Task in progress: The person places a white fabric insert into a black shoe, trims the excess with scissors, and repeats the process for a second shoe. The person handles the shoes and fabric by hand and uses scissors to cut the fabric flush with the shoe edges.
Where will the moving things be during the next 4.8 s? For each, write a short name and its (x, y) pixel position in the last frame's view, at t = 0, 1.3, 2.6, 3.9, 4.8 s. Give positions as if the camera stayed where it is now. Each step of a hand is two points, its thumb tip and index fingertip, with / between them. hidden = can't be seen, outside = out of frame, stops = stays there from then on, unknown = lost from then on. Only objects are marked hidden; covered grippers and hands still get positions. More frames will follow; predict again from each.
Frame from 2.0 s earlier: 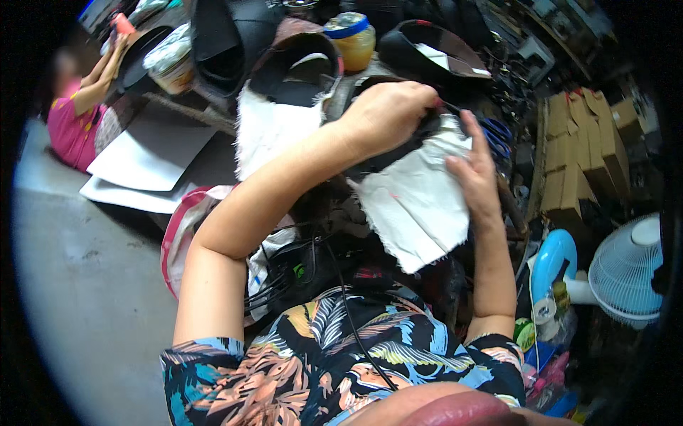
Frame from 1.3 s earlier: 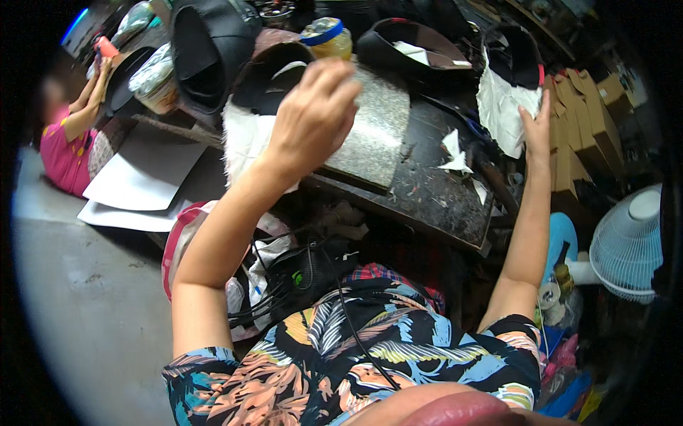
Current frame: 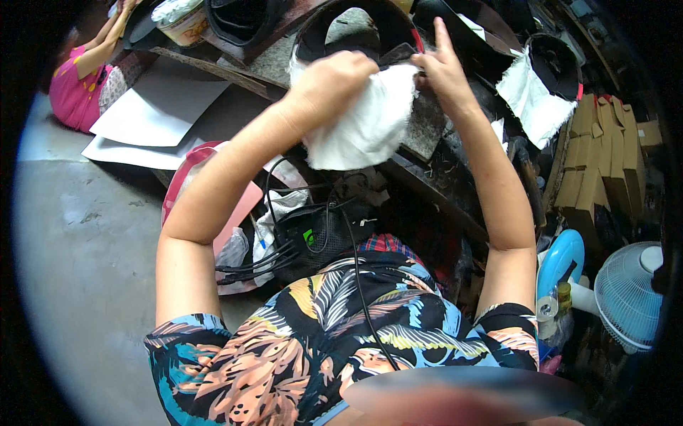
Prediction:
black shoe upper with white fabric lining: (354, 77) (396, 99) (400, 97) (411, 98) (406, 96)
hammer with wooden handle: (523, 176) (523, 176) (523, 176) (451, 102) (493, 138)
left hand: (358, 84)/(373, 70) (409, 110)/(429, 95) (415, 105)/(421, 92) (350, 74)/(345, 7) (346, 68)/(342, 10)
right hand: (413, 56)/(437, 25) (431, 88)/(436, 69) (464, 74)/(477, 63) (449, 113)/(456, 95) (490, 154)/(496, 138)

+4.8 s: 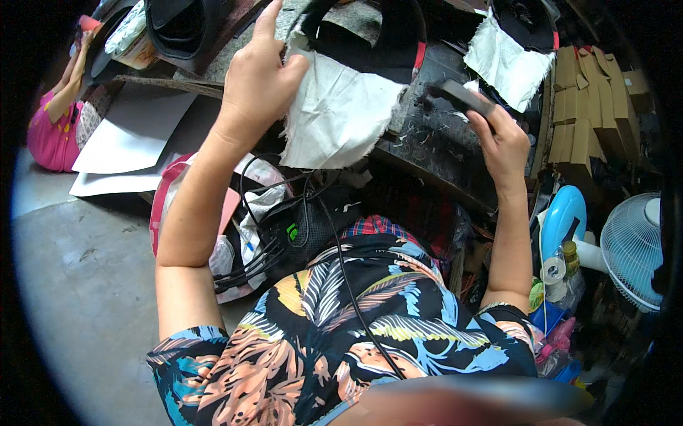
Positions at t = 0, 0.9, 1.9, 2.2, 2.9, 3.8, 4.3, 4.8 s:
black shoe upper with white fabric lining: (352, 70) (382, 53) (384, 52) (378, 51) (375, 58) (379, 64) stops
hammer with wooden handle: (467, 99) hidden (496, 138) stops
left hand: (295, 56)/outside (319, 69)/(339, 46) (341, 55)/(336, 50) (343, 79)/(326, 65) (328, 73)/(328, 63) (331, 74)/(333, 67) (340, 85)/(341, 58) (353, 112)/(356, 74)
right hand: (467, 117)/(472, 99) (440, 42)/outside (395, 87)/(385, 70) (388, 104)/(364, 85) (361, 120)/(343, 116) (330, 128)/(335, 102) (392, 88)/(390, 77) (425, 88)/(415, 75)

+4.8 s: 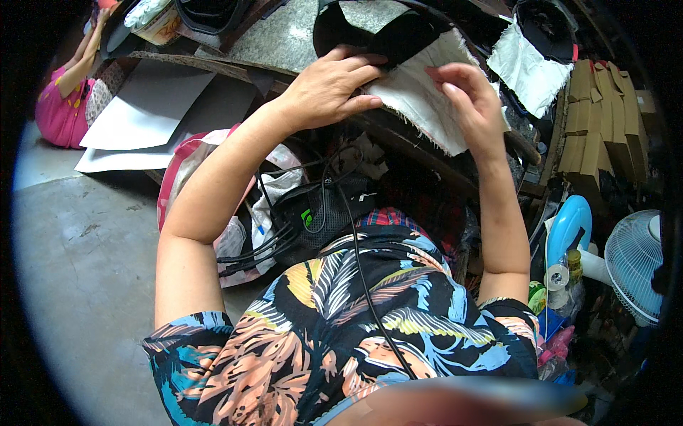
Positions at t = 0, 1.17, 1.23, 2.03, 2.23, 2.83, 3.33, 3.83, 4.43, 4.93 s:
black shoe upper with white fabric lining: (406, 59) (416, 69) (419, 68) (413, 65) (414, 65) (419, 60) (418, 63) (413, 63) (409, 68) (410, 51)
blue-handled scissors: hidden (512, 100) (512, 100) hidden hidden (540, 129) (542, 137) (461, 114) (522, 98) (520, 108)
left hand: (377, 102)/(382, 65) (392, 70)/(405, 36) (396, 68)/(408, 34) (378, 52)/(393, 34) (377, 52)/(393, 35) (380, 57)/(384, 47) (387, 60)/(381, 57) (390, 41)/(381, 43) (335, 85)/(368, 66) (350, 81)/(379, 52)
right hand: (450, 85)/(441, 71) (529, 107)/(530, 94) (535, 105)/(541, 92) (508, 101)/(522, 85) (509, 93)/(523, 77) (548, 132)/(550, 118) (542, 166)/(553, 143) (476, 143)/(487, 116) (529, 104)/(535, 97) (488, 136)/(505, 105)

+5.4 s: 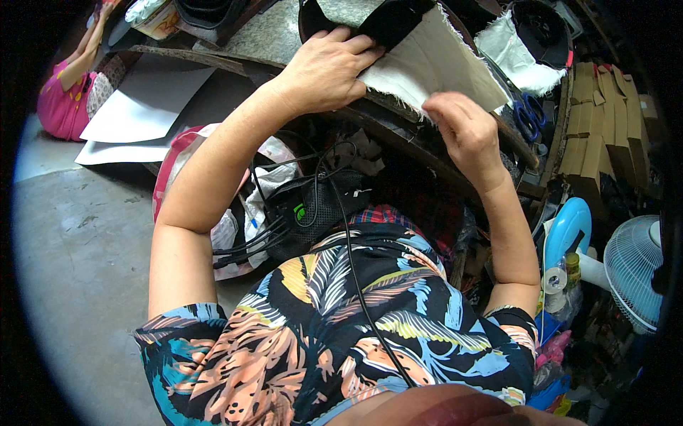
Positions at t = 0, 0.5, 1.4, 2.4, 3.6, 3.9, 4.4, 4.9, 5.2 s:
black shoe upper with white fabric lining: (408, 43) (406, 46) (408, 47) (408, 50) (411, 48) (416, 52) (407, 57) (418, 47) (415, 47)
hammer with wooden handle: (513, 143) (513, 143) (513, 143) (569, 122) (443, 117) (503, 168) (502, 174) stops
blue-handled scissors: (520, 106) (520, 106) (520, 106) (520, 106) (520, 106) (520, 106) (522, 103) (559, 126) (461, 90)
left hand: (354, 75)/(379, 44) (360, 85)/(393, 63) (390, 123)/(403, 70) (338, 86)/(356, 72) (345, 81)/(362, 68) (372, 67)/(364, 56) (370, 46)/(369, 42) (370, 27)/(365, 24) (365, 29)/(369, 21)
right hand: (435, 112)/(425, 92) (416, 72)/(411, 43) (415, 80)/(414, 40) (562, 137)/(564, 117) (464, 141)/(466, 118) (510, 180)/(519, 168) (525, 124)/(531, 106) (545, 144)/(549, 128) (464, 122)/(484, 108)

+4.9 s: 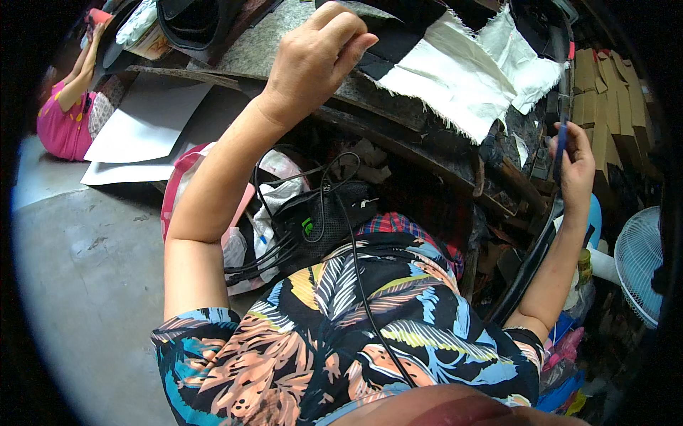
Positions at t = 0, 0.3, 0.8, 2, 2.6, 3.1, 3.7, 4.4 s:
black shoe upper with white fabric lining: (414, 53) (411, 54) (422, 51) (343, 116) (354, 80) (342, 86) (341, 101) (331, 116)
blue-handled scissors: (562, 126) (460, 98) (561, 125) (418, 109) (489, 113) (475, 125) (469, 123) (467, 135)
left hand: (364, 37)/(358, 33) (359, 39)/(361, 31) (386, 84)/(414, 63) (329, 68)/(328, 58) (302, 29)/(311, 5) (294, 37)/(302, 14) (300, 50)/(315, 27) (306, 80)/(333, 54)
right hand: (549, 141)/(552, 125) (467, 125)/(486, 109) (548, 148)/(547, 144) (422, 127)/(446, 124) (464, 139)/(488, 125) (454, 153)/(471, 146) (450, 158)/(462, 144) (455, 174)/(469, 149)

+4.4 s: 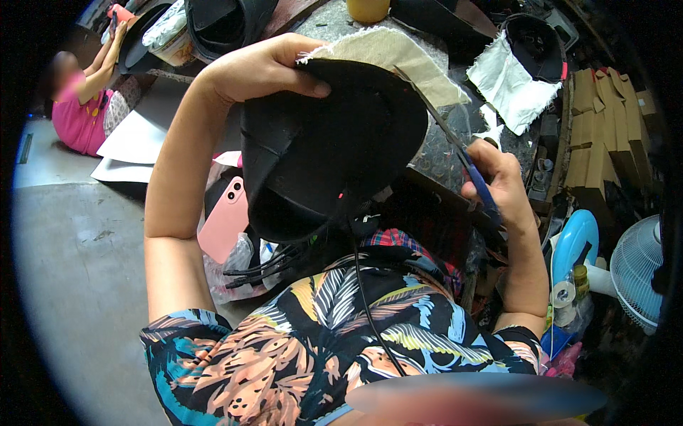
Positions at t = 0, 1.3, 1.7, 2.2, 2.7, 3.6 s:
black shoe upper with white fabric lining: (339, 133) (341, 124) (339, 125) (343, 125) (346, 127) (358, 135)
blue-handled scissors: (459, 151) (470, 156) (479, 155) (480, 152) (473, 135) (484, 107)
left hand: (319, 100)/(344, 77) (341, 112)/(358, 108) (343, 108)/(369, 110) (355, 108)/(373, 111) (344, 102)/(350, 95) (364, 108)/(399, 38)
right hand: (452, 190)/(466, 168) (463, 182)/(481, 162) (478, 188)/(492, 168) (470, 178)/(489, 159) (468, 161)/(483, 150) (470, 123)/(484, 117)

